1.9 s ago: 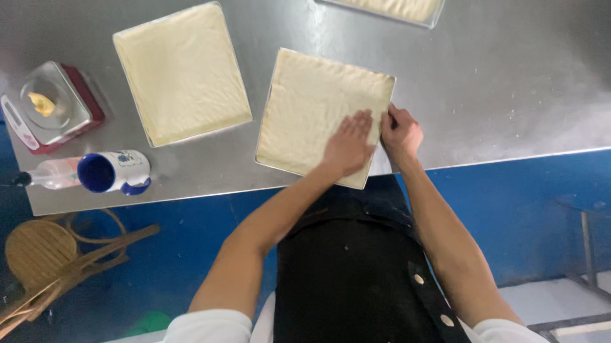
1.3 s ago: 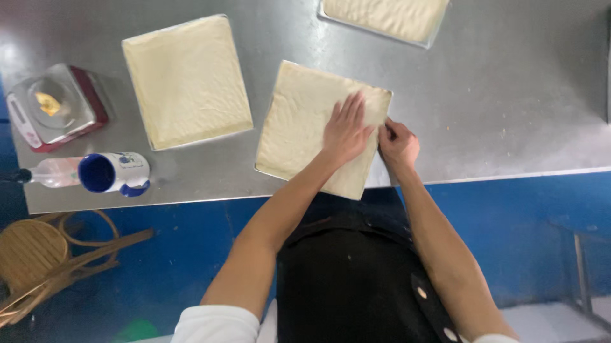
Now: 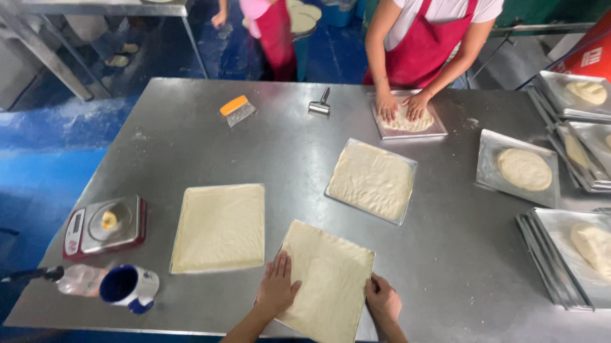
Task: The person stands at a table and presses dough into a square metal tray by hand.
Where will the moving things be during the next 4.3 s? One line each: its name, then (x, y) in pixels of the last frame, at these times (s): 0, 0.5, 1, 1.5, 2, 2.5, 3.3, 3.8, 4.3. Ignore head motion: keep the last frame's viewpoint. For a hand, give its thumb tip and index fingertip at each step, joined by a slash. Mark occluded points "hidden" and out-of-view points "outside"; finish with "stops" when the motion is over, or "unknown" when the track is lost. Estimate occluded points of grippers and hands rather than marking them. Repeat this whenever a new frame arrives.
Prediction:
square metal tray of dough: (323, 281) (320, 282) (324, 285) (340, 280) (335, 279) (336, 275) (336, 280) (336, 287) (324, 282)
left hand: (302, 274)/(288, 250) (304, 269)/(291, 247) (312, 280)/(299, 257) (292, 280)/(288, 269) (290, 279)/(294, 269) (291, 276)/(294, 266) (289, 279)/(293, 268) (288, 280)/(292, 269) (212, 312)/(211, 303)
right hand: (368, 280)/(373, 274) (368, 279)/(373, 274) (373, 278)/(375, 275) (321, 288)/(326, 264) (293, 276)/(296, 254) (298, 273)/(304, 250) (294, 282)/(298, 258) (302, 264)/(303, 247) (290, 268)/(301, 248)

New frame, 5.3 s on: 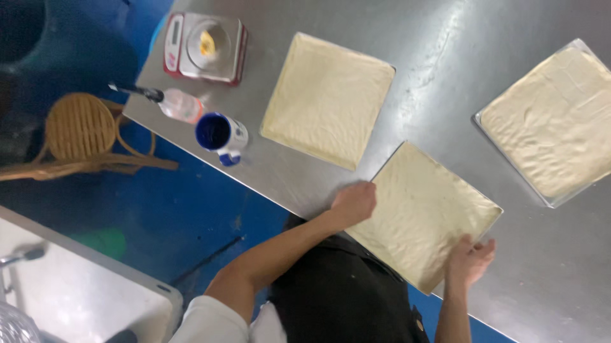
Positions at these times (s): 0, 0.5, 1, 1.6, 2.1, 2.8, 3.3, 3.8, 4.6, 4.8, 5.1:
square metal tray of dough: (420, 217) (400, 176) (333, 109) stops
square metal tray of dough: (554, 123) (554, 123) (564, 136) (499, 198) (464, 219) (449, 221) (445, 211) (413, 196) stops
left hand: (371, 198)/(369, 193) (328, 171)/(335, 171) (288, 167)/(283, 178) (237, 61)/(238, 67) (197, 37)/(200, 47) (256, 244)/(265, 240) (419, 223)/(425, 193) (418, 206)/(423, 174) (437, 188)/(446, 163) (429, 193)/(435, 164) (431, 193)/(438, 165)
right hand: (469, 233)/(492, 235) (469, 177)/(457, 182) (476, 105)/(486, 98) (453, 218)/(476, 205) (414, 226)/(437, 216) (434, 212)/(457, 200) (461, 206)/(489, 203) (434, 207)/(464, 195) (445, 196)/(473, 185) (445, 201)/(474, 189) (448, 193)/(468, 179)

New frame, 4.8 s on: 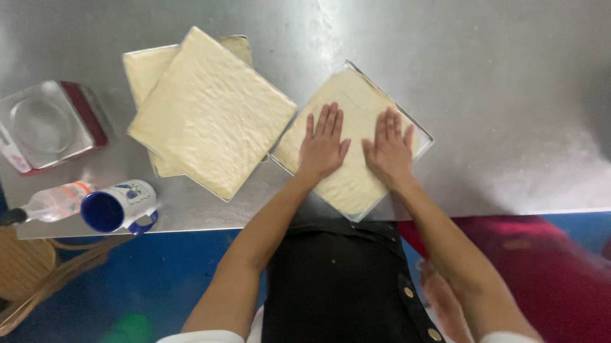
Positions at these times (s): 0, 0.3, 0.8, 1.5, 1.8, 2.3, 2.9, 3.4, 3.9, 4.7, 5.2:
square metal tray of dough: (351, 141) (350, 140) (347, 143) (365, 149) (364, 138) (363, 129) (361, 131) (363, 133) (387, 134) (365, 142) (364, 144)
left hand: (346, 139)/(336, 109) (347, 138)/(338, 108) (344, 139)/(333, 109) (337, 165)/(333, 137) (337, 177)/(329, 148) (352, 199)/(354, 168) (357, 204)/(359, 175) (302, 158)/(288, 137) (289, 145)/(301, 150) (299, 152)/(292, 140) (301, 150)/(300, 146)
right hand: (364, 138)/(384, 110) (363, 129)/(375, 103) (358, 118)/(375, 91) (365, 158)/(381, 131) (380, 144)/(393, 119) (402, 158)/(416, 138) (354, 200)/(365, 174) (400, 182)/(427, 169) (446, 166)/(431, 177) (444, 163)/(430, 158) (436, 172)/(431, 167)

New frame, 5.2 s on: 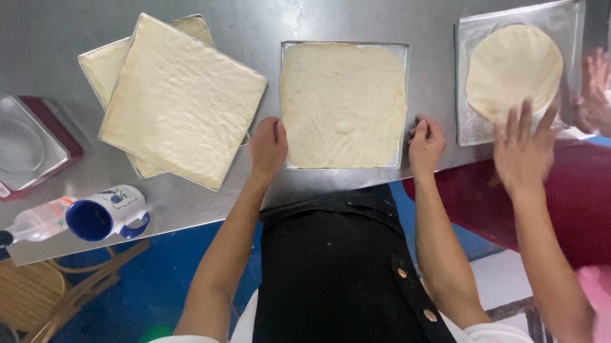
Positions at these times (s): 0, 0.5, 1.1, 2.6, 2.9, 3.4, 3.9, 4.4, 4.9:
right hand: (422, 123)/(417, 120) (422, 121)/(417, 119) (421, 122)/(417, 120) (423, 122)/(418, 119) (422, 121)/(417, 119) (422, 121)/(418, 119) (423, 122)/(421, 119) (418, 127)/(418, 123) (410, 131)/(413, 125)

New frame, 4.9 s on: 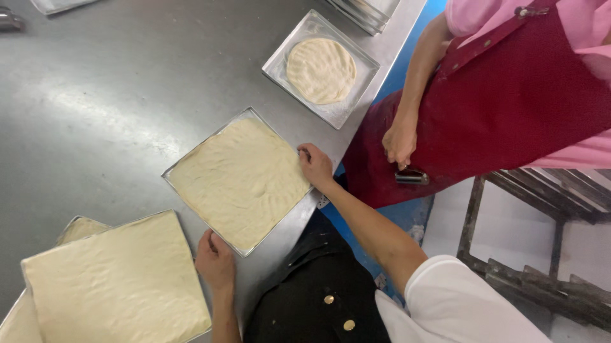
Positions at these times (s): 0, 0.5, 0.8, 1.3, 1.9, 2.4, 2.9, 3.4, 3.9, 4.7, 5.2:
square metal tray of dough: (242, 181) (242, 181) (242, 181) (242, 181) (242, 181) (244, 177) (242, 179) (239, 183) (241, 183) (254, 193) (253, 185)
left hand: (215, 234)/(211, 228) (215, 236)/(210, 230) (214, 236)/(210, 229) (214, 235)/(210, 229) (213, 236)/(209, 229) (215, 236)/(211, 230) (209, 239)/(204, 229) (210, 237)/(206, 229) (208, 237)/(204, 229) (213, 236)/(208, 227) (252, 220)/(223, 210)
right hand: (302, 153)/(301, 148) (302, 156)/(301, 152) (302, 154)/(301, 150) (301, 154)/(301, 149) (300, 154)/(300, 151) (304, 154)/(303, 151) (299, 151)/(298, 161) (279, 181)/(271, 164) (206, 214)/(196, 190) (228, 202)/(221, 176) (276, 184)/(274, 159)

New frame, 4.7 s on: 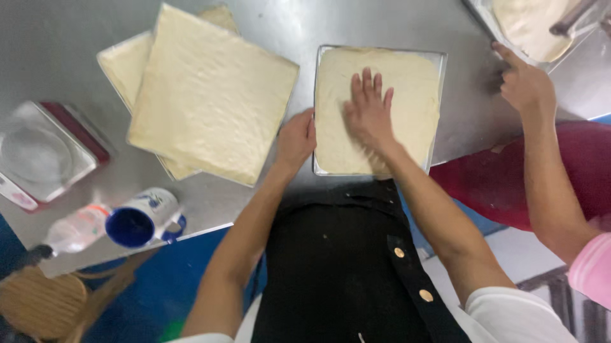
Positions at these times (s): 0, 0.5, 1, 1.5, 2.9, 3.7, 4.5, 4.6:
square metal tray of dough: (378, 111) (380, 103) (383, 103) (377, 96) (380, 106) (363, 101) (353, 95) (353, 93)
left hand: (311, 117)/(314, 105) (349, 132)/(335, 101) (361, 95)/(349, 60) (456, 294)/(470, 232) (330, 141)/(330, 116) (352, 140)/(346, 108) (361, 151)/(360, 115) (362, 143)/(361, 108)
right hand: (346, 98)/(359, 68) (395, 119)/(416, 95) (397, 114)/(421, 91) (396, 115)/(420, 95) (394, 115)/(421, 95) (378, 115)/(408, 103) (354, 118)/(371, 91) (355, 116)/(370, 90)

